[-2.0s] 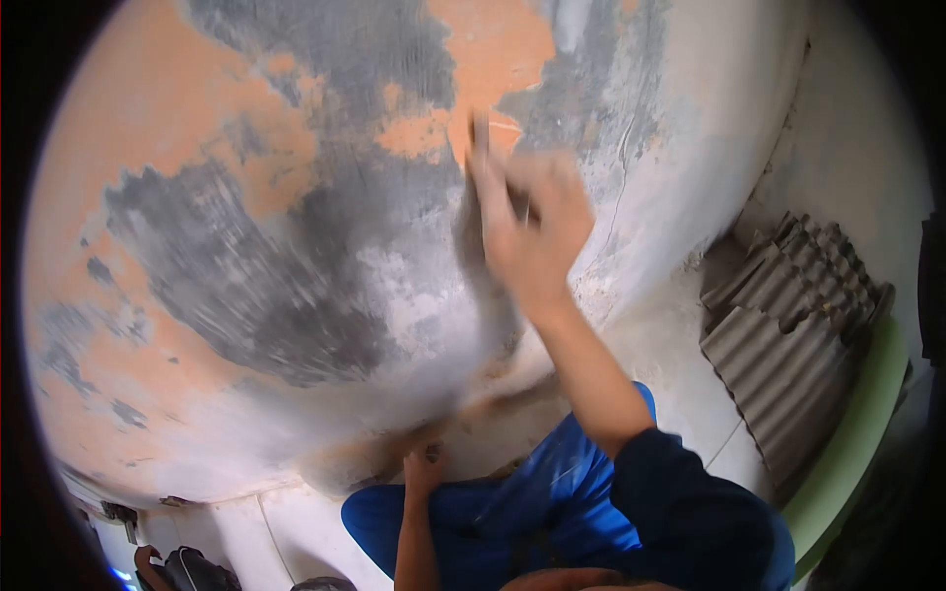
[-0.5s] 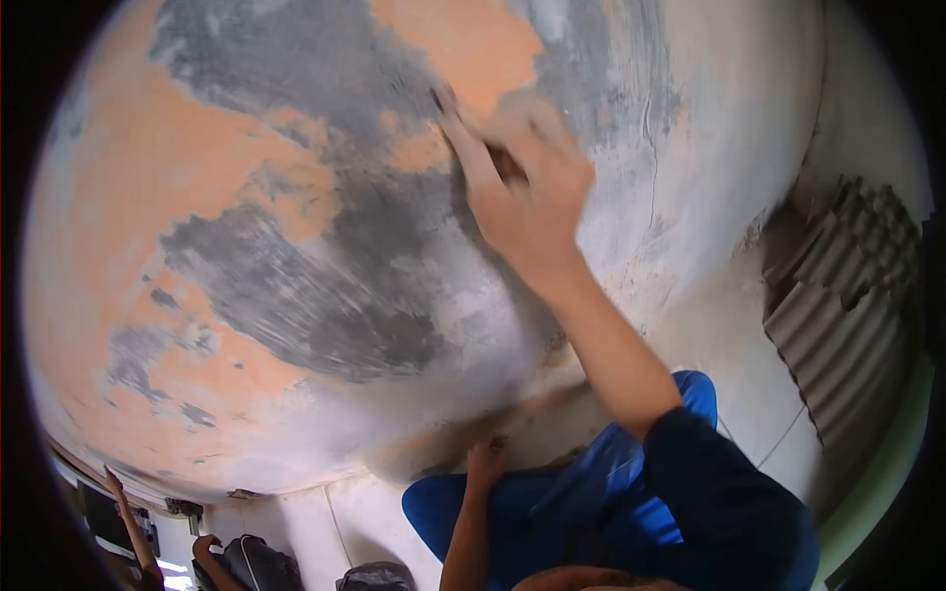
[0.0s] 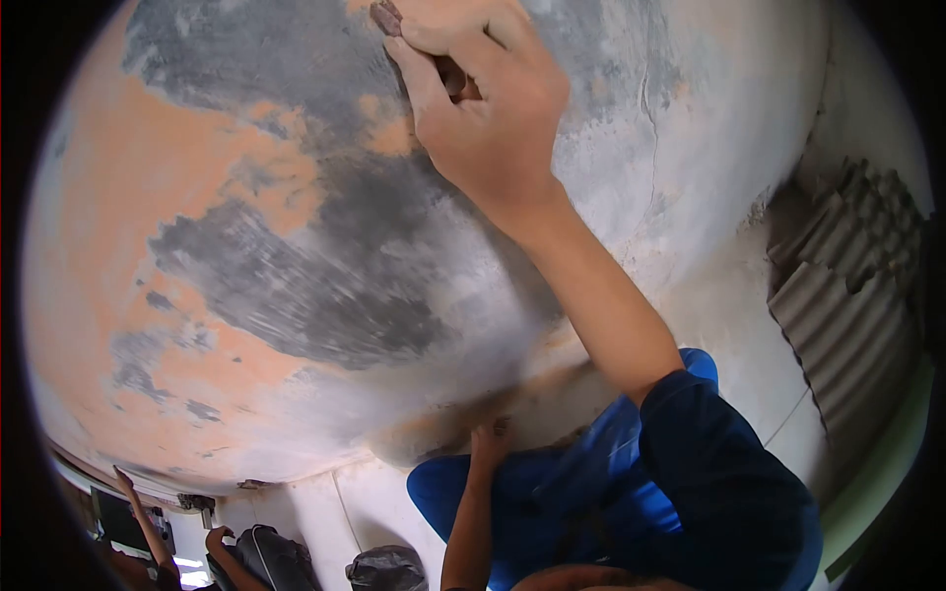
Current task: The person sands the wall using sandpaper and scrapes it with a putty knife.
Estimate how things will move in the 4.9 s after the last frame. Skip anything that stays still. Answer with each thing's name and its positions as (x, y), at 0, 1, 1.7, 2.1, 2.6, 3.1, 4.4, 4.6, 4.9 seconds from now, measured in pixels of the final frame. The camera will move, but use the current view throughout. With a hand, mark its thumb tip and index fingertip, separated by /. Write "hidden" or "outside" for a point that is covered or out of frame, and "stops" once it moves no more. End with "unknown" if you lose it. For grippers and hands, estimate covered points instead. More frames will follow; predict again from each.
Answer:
folded brown sandpaper: (387, 18) (477, 164) (438, 103) (427, 104) (448, 150) (413, 93) (441, 143) (444, 150) (447, 151)
right hand: (426, 53)/(425, 49) (485, 181)/(491, 176) (455, 134)/(461, 132) (442, 122)/(452, 126) (455, 162)/(459, 161) (432, 108)/(428, 99) (425, 59)/(436, 56) (463, 171)/(465, 174) (472, 168)/(469, 168)

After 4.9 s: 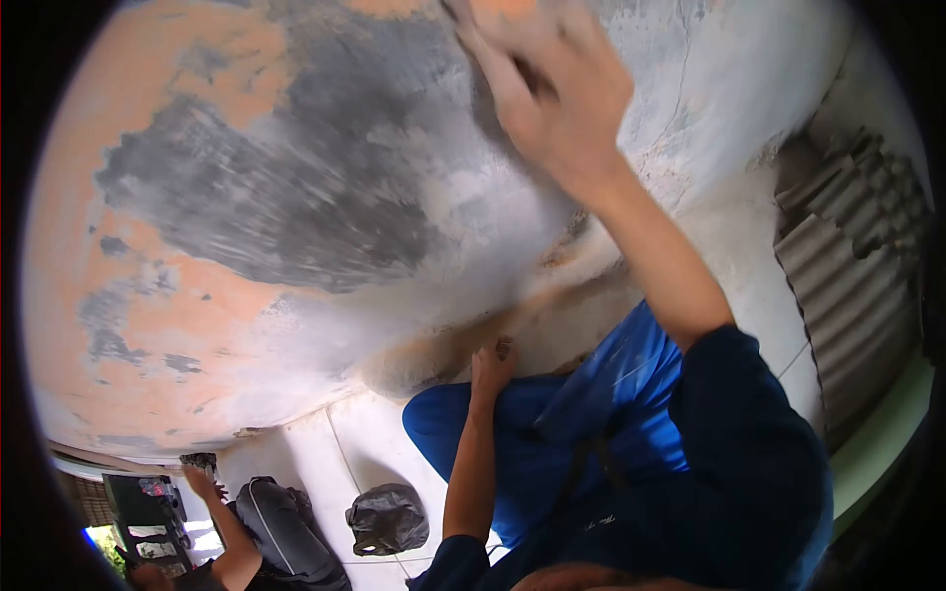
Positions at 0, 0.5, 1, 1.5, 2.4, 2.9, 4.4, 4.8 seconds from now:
folded brown sandpaper: (455, 10) (529, 123) (521, 340) (509, 348) (468, 343) (476, 340) stops
metal putty knife: hidden hidden hidden (543, 358) (581, 277) (576, 190) (561, 180) (563, 182)
left hand: (516, 345)/(510, 339) (516, 347)/(509, 341) (528, 350)/(525, 342) (497, 335)/(494, 341) (447, 338)/(459, 351) (457, 333)/(467, 345) stops
right hand: (486, 33)/(484, 29) (545, 143)/(545, 127) (534, 337)/(535, 332) (554, 366)/(555, 358) (623, 297)/(611, 267) (600, 235)/(598, 204) (587, 233)/(584, 193) (585, 227)/(581, 189)

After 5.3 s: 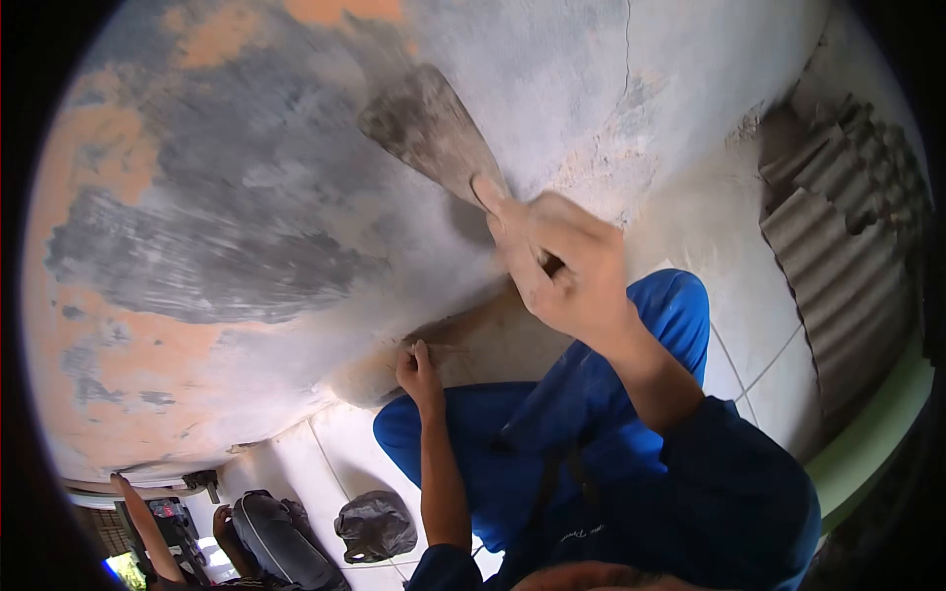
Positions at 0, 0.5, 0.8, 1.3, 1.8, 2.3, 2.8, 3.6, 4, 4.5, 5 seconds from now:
metal putty knife: (463, 170) (471, 180) (470, 185) (472, 188) (459, 172) (474, 191) (465, 186) (466, 184) (464, 182) (464, 181) (480, 330)
left hand: (421, 342)/(431, 356) (421, 340)/(430, 356) (421, 337)/(431, 352) (427, 339)/(435, 350) (435, 342)/(440, 355) (434, 337)/(438, 351) (438, 337)/(440, 349) (437, 340)/(440, 352) (439, 340)/(442, 354) (439, 339)/(442, 353) (428, 342)/(433, 353)
right hand: (513, 234)/(495, 191) (509, 235)/(497, 193) (507, 239)/(494, 193) (514, 238)/(499, 194) (509, 232)/(491, 184) (512, 237)/(498, 195) (509, 237)/(496, 191) (505, 231)/(493, 187) (511, 243)/(496, 201) (507, 239)/(497, 193) (512, 334)/(493, 319)

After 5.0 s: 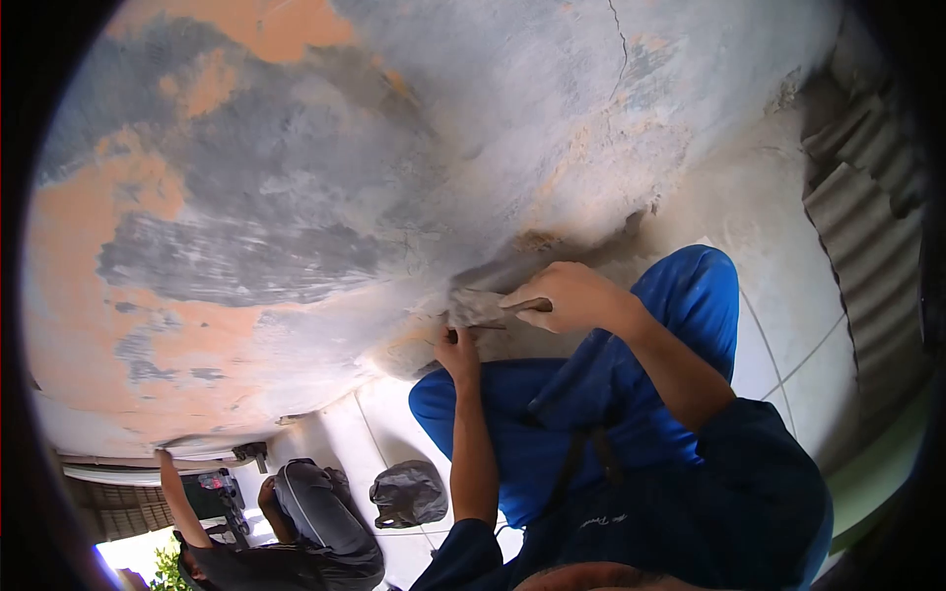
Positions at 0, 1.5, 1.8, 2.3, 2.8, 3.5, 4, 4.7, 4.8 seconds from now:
folded brown sandpaper: (479, 327) (478, 239) (435, 165) (432, 126) (447, 129) (428, 119) (442, 122) (438, 120) (398, 87)
metal putty knife: (500, 307) (536, 331) (534, 333) (529, 334) stops
left hand: (461, 318)/(467, 328) (482, 252)/(470, 230) (425, 168)/(393, 148) (422, 116)/(400, 110) (431, 112)/(412, 112) (414, 114)/(399, 110) (418, 97)/(400, 102) (410, 95)/(396, 100) (371, 66)/(353, 76)
right hand: (530, 311)/(513, 297) (555, 332)/(556, 325) (553, 331)/(554, 326) (551, 333)/(551, 331) (546, 329)/(545, 326) (538, 335)/(540, 331) (532, 329)/(534, 322) stops

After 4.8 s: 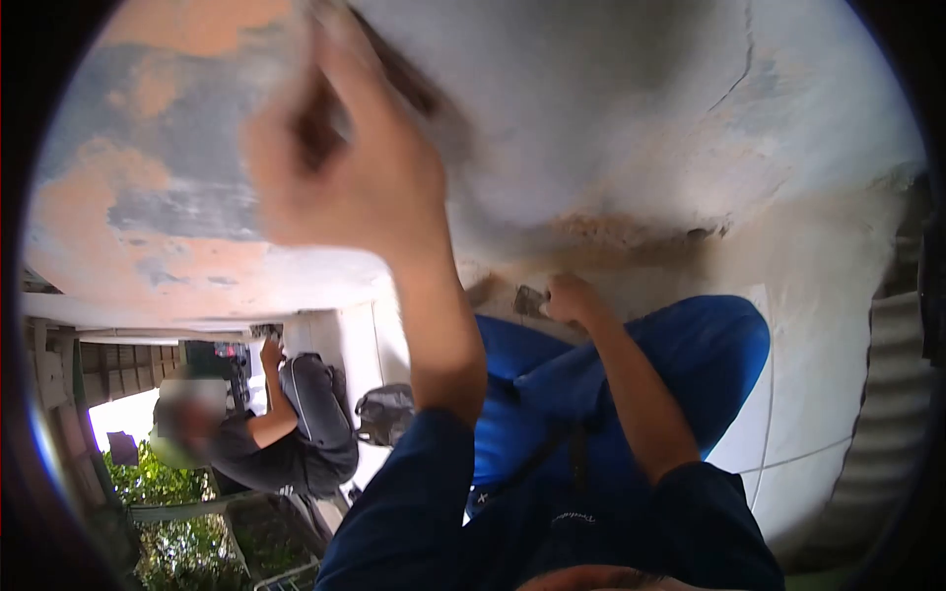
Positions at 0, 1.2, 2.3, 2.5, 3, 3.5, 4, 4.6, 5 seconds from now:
folded brown sandpaper: (384, 56) (387, 73) (378, 118) (305, 65) (370, 114) (358, 131) (332, 117) (495, 252) (460, 301)
left hand: (342, 31)/(320, 46) (360, 52)/(351, 69) (362, 100)/(336, 101) (309, 54)/(278, 59) (342, 99)/(321, 97) (348, 118)/(319, 109) (318, 101)/(293, 102) (484, 231)/(465, 202) (444, 286)/(449, 244)
right hand: (551, 309)/(557, 299) (550, 308)/(555, 294) (551, 303)/(557, 288) (549, 304)/(556, 288) (553, 302)/(560, 285) (549, 298)/(555, 284) (553, 301)/(558, 287) (563, 291)/(564, 278) (570, 291)/(572, 278)

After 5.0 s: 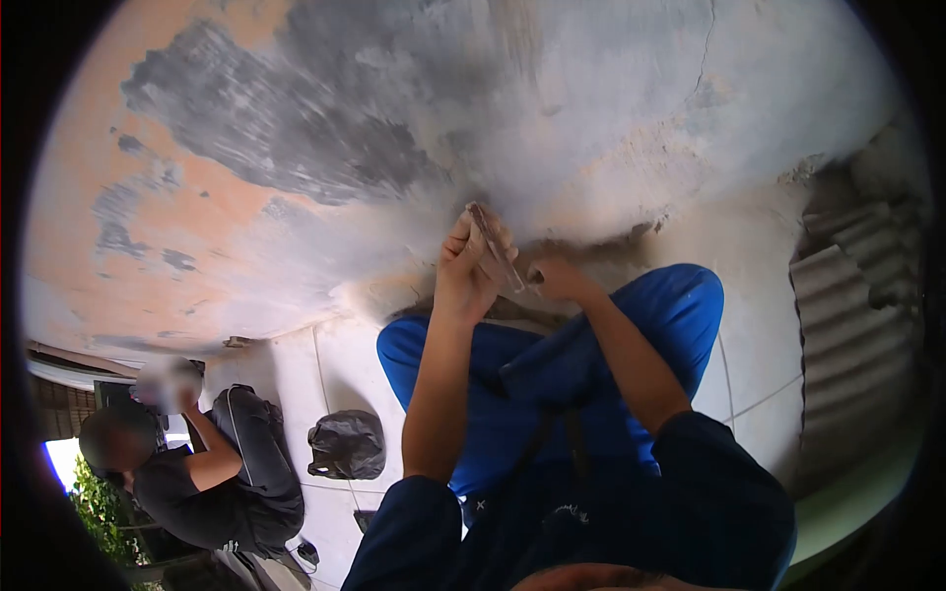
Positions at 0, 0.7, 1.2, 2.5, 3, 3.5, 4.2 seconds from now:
folded brown sandpaper: (495, 247) (511, 272) (501, 275) (484, 270) (488, 272) stops
metal putty knife: (519, 309) (528, 309) (524, 311) (565, 252) (575, 239) (560, 248) (552, 258)
left hand: (483, 230)/(486, 196) (508, 269)/(507, 264) (499, 258)/(496, 259) (469, 253)/(475, 259) (475, 255)/(479, 260) (481, 258)/(483, 260) (483, 256)/(485, 259)
right hand: (535, 286)/(534, 276) (516, 283)/(519, 271) (538, 315)/(539, 303) (569, 275)/(570, 274) (585, 255)/(584, 261) (557, 283)/(566, 255) (543, 298)/(549, 271)

